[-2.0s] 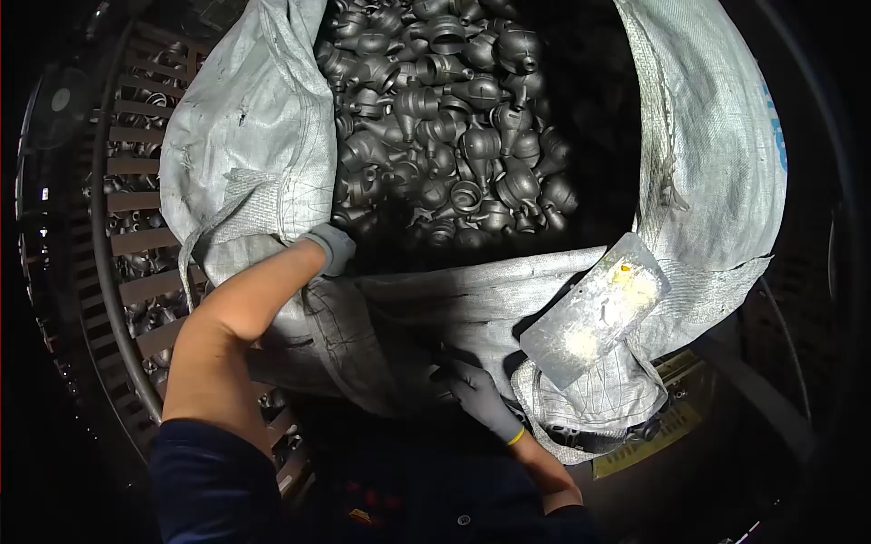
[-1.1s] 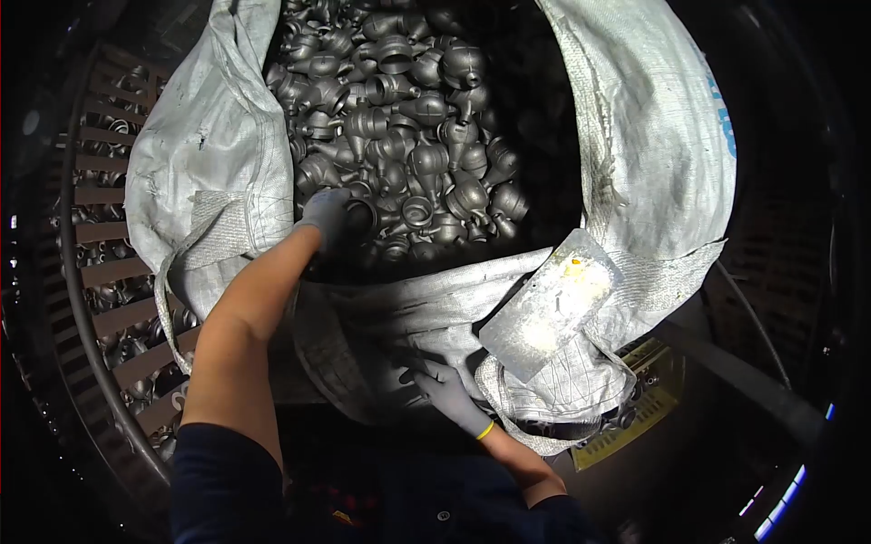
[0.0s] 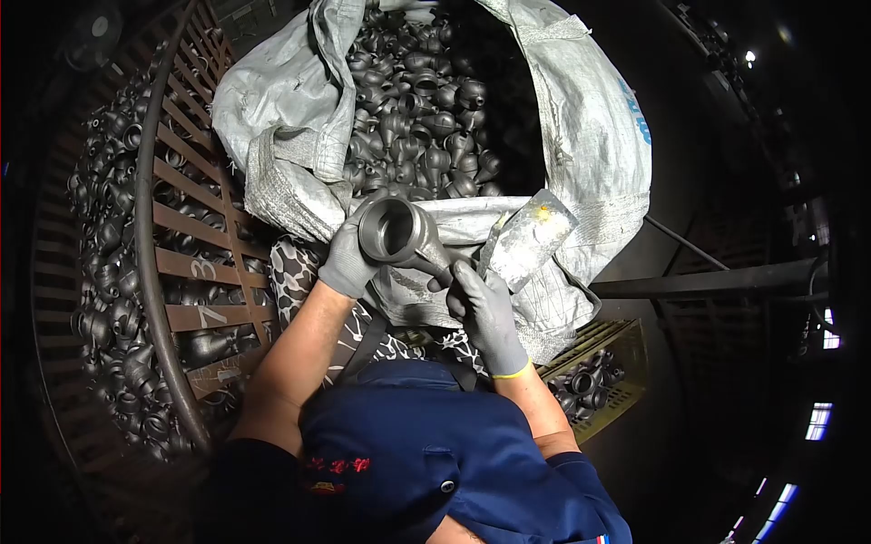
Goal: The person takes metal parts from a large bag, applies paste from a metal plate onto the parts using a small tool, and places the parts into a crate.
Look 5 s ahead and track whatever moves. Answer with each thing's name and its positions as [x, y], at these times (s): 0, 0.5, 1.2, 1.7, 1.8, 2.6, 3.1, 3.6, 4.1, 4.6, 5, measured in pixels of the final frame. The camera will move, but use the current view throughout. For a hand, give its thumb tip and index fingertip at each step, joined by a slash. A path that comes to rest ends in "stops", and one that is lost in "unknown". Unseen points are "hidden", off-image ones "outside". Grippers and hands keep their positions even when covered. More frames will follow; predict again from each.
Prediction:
gray cast metal valve body: [403, 235] [405, 248] [413, 240] [420, 241] [419, 242] [434, 276] [430, 283] [505, 291] [599, 377] hidden hidden
thin dark metal applicator blade: [485, 264] [485, 271] [491, 258] [489, 260] [489, 261] [522, 254] [516, 262] [594, 366] [625, 414] [648, 360] [501, 265]
left hand: [368, 201]/[389, 195] [366, 229]/[389, 219] [362, 234]/[370, 200] [376, 245]/[387, 200] [376, 245]/[388, 199] [416, 276]/[422, 240] [419, 279]/[426, 244] [479, 279]/[496, 246] [560, 332]/[553, 314] [425, 208]/[428, 197] [414, 161]/[418, 159]
right hand: [457, 263]/[437, 264] [444, 279]/[454, 245] [467, 267]/[456, 248] [476, 265]/[443, 272] [476, 266]/[443, 275] [502, 262]/[483, 265] [461, 259]/[450, 236] [553, 330]/[523, 325] [612, 406]/[605, 410] [640, 352]/[635, 340] [487, 265]/[481, 254]

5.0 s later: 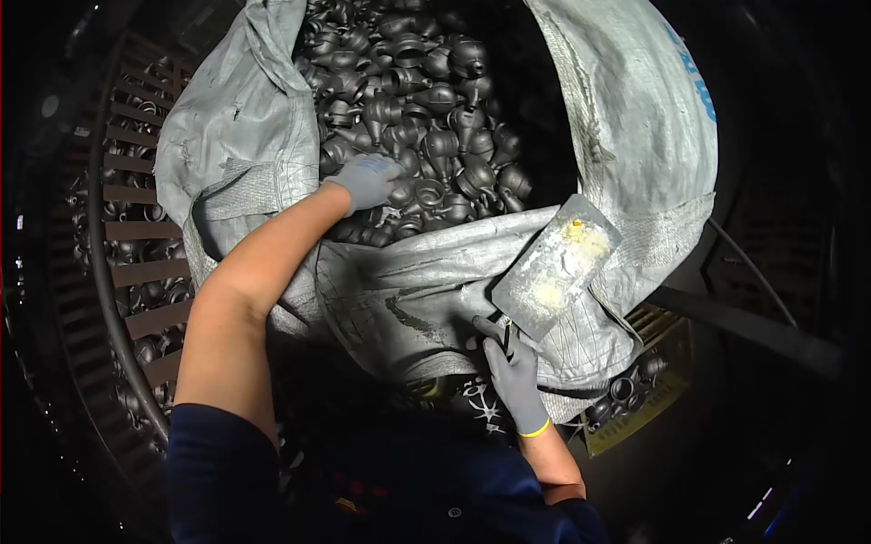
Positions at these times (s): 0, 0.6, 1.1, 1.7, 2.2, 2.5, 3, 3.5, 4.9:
gray cast metal valve body: hidden hidden [306, 188] [340, 282] [365, 432] [364, 459] [355, 391] [351, 392] [343, 426]
thin dark metal applicator blade: [506, 339] [526, 305] [519, 303] [475, 291] [513, 410] [450, 437] [434, 433] [476, 454] [398, 457]
left hand: [391, 180]/[399, 172] [273, 210]/[272, 198] [309, 216]/[309, 204] [265, 285]/[280, 239] [252, 408]/[261, 380] [365, 469]/[417, 418] [297, 373]/[327, 361] [306, 353]/[336, 330] [334, 459]/[345, 417]
right hand: [488, 341]/[482, 321] [512, 311]/[505, 301] [505, 311]/[502, 298] [445, 310]/[418, 294] [434, 434]/[423, 392] [398, 465]/[377, 425] [397, 460]/[390, 420] [409, 473]/[409, 421] [421, 478]/[409, 453]

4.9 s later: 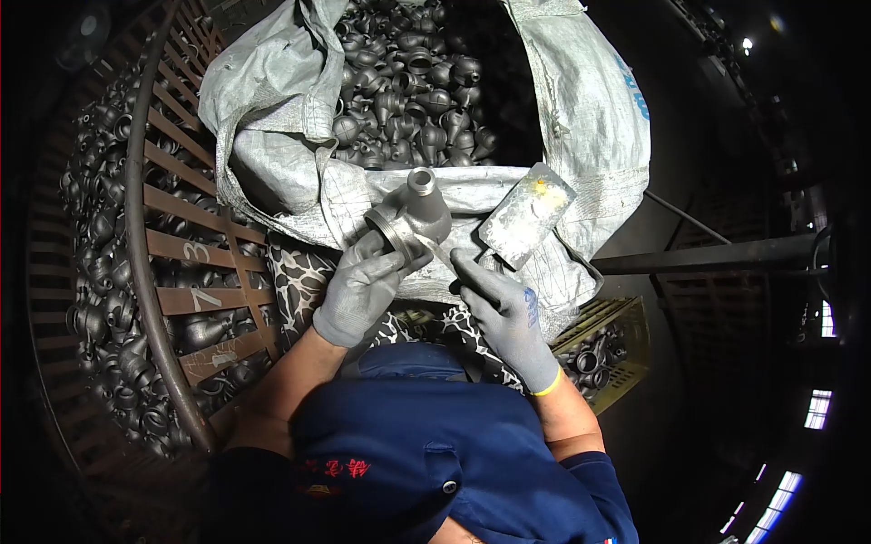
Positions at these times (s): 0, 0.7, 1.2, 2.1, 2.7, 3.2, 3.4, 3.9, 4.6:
gray cast metal valve body: [412, 219] [406, 218] [405, 223] [410, 247] [409, 245] [403, 240] stops
thin dark metal applicator blade: [449, 264] [434, 259] [434, 261] [453, 275] [450, 278] [435, 271] [429, 270] stops
left hand: [395, 257]/[410, 220] [403, 263]/[409, 229] [407, 265]/[416, 241] [393, 248]/[404, 232] [390, 260]/[399, 240] [400, 260]/[407, 230] [403, 270]/[406, 235] [408, 274]/[410, 250] [408, 270]/[409, 253]
right hand: [467, 291]/[459, 255] [464, 297]/[447, 257] [472, 296]/[453, 261] [474, 301]/[458, 272] [469, 307]/[453, 279] [458, 304]/[447, 270] [456, 301]/[446, 269] [451, 299]/[435, 265] [455, 298]/[439, 266]

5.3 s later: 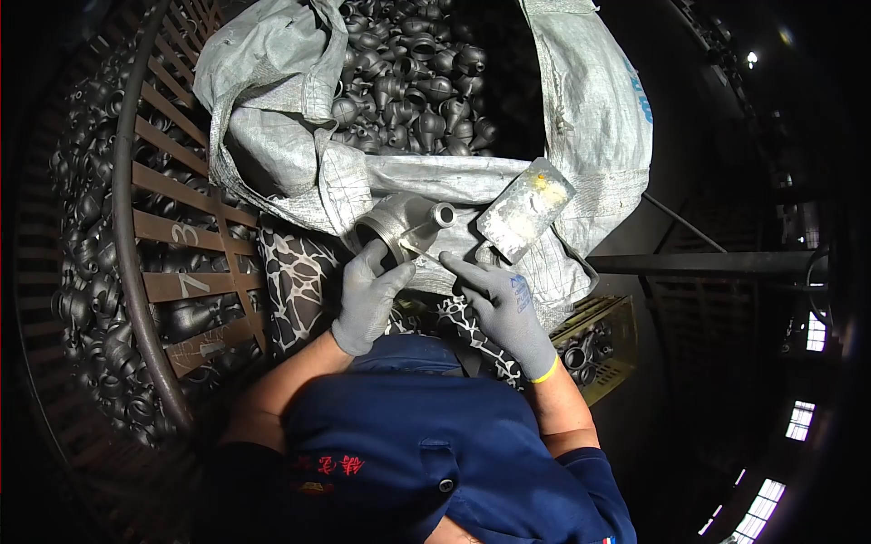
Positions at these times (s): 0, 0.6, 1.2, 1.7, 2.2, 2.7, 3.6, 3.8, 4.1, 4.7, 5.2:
gray cast metal valve body: [403, 228] [407, 229] [428, 254] [440, 261] [454, 263] [454, 243] [404, 246] stops
thin dark metal applicator blade: [430, 257] [433, 269] [517, 238] [480, 250] [523, 243] [559, 235] [492, 234] [456, 255] stops
left hand: [410, 264]/[413, 252] [411, 259]/[416, 240] [423, 273]/[429, 256] [430, 280]/[433, 262] [440, 298]/[446, 240] [393, 242]/[414, 234] [358, 215]/[410, 215] [359, 213]/[409, 213] [352, 216]/[400, 216] stops
right hand: [464, 295]/[444, 255] [465, 300]/[447, 268] [485, 276]/[500, 224] [457, 291]/[472, 228] [474, 265]/[480, 236] [493, 248]/[506, 226] [492, 271]/[499, 217] [483, 289]/[473, 248] [478, 285]/[465, 248] [478, 287]/[458, 254] [480, 286]/[466, 254]

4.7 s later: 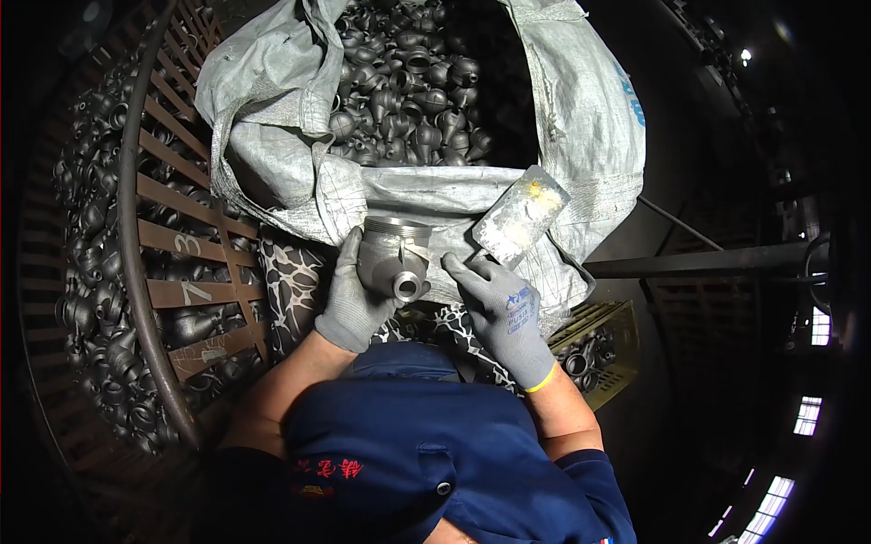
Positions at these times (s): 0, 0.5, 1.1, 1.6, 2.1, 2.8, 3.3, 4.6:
gray cast metal valve body: [395, 256] [396, 257] [405, 261] [416, 273] [406, 251] [450, 259] [448, 261] [462, 275]
thin dark metal applicator blade: [434, 260] [440, 262] [475, 230] [460, 229] [497, 241] [495, 298] [505, 296] [543, 267]
left hand: [347, 230]/[388, 226] [349, 230]/[390, 227] [359, 229]/[395, 225] [379, 234]/[421, 239] [365, 224]/[405, 221] [448, 250]/[452, 254] [435, 277]/[445, 254] [430, 289]/[461, 251]
right hand: [468, 292]/[448, 260] [470, 291]/[455, 259] [459, 278]/[473, 222] [438, 270]/[444, 217] [458, 272]/[468, 231] [469, 302]/[464, 289] [476, 298]/[469, 290] [489, 282]/[489, 274]

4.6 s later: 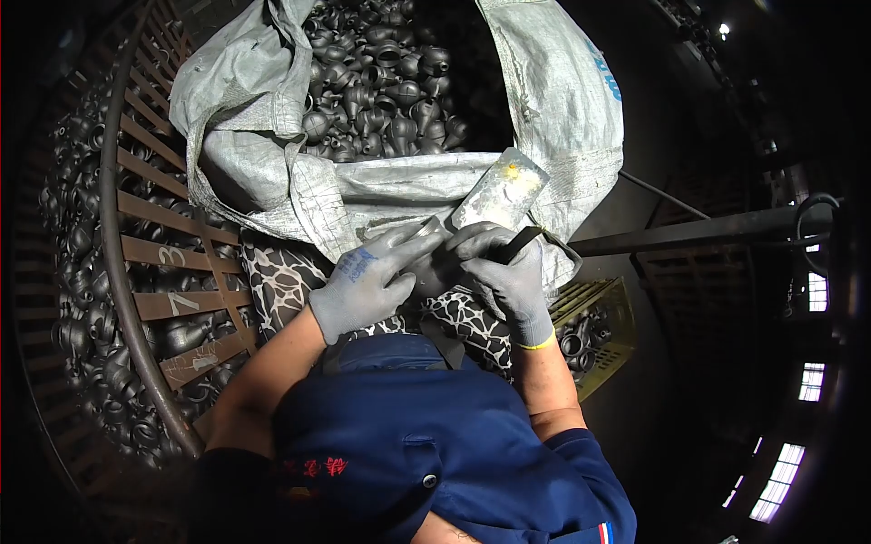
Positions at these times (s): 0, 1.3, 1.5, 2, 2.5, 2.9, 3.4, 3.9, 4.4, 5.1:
gray cast metal valve body: [435, 260] [417, 229] [420, 233] [416, 265] [383, 227] [364, 219] [362, 221] [365, 222] [368, 236] [380, 238]
thin dark metal applicator blade: [517, 245] [495, 218] [506, 216] [506, 194] [445, 225] [399, 246] [391, 257] [399, 249] [431, 248] [467, 224]
left hand: [405, 277]/[433, 236] [363, 236]/[371, 217] [371, 254]/[379, 235] [394, 291]/[411, 266] [378, 252]/[390, 230] [367, 253]/[380, 230] [368, 253]/[377, 233] [368, 255]/[377, 233] [372, 252]/[372, 232] [386, 263]/[383, 239]
right hand: [464, 265]/[462, 257] [468, 235]/[453, 218] [477, 228]/[464, 211] [476, 213]/[456, 206] [462, 249]/[448, 209] [433, 281]/[416, 249] [432, 285]/[413, 254] [435, 276]/[412, 246] [440, 282]/[430, 248] [456, 252]/[446, 233]

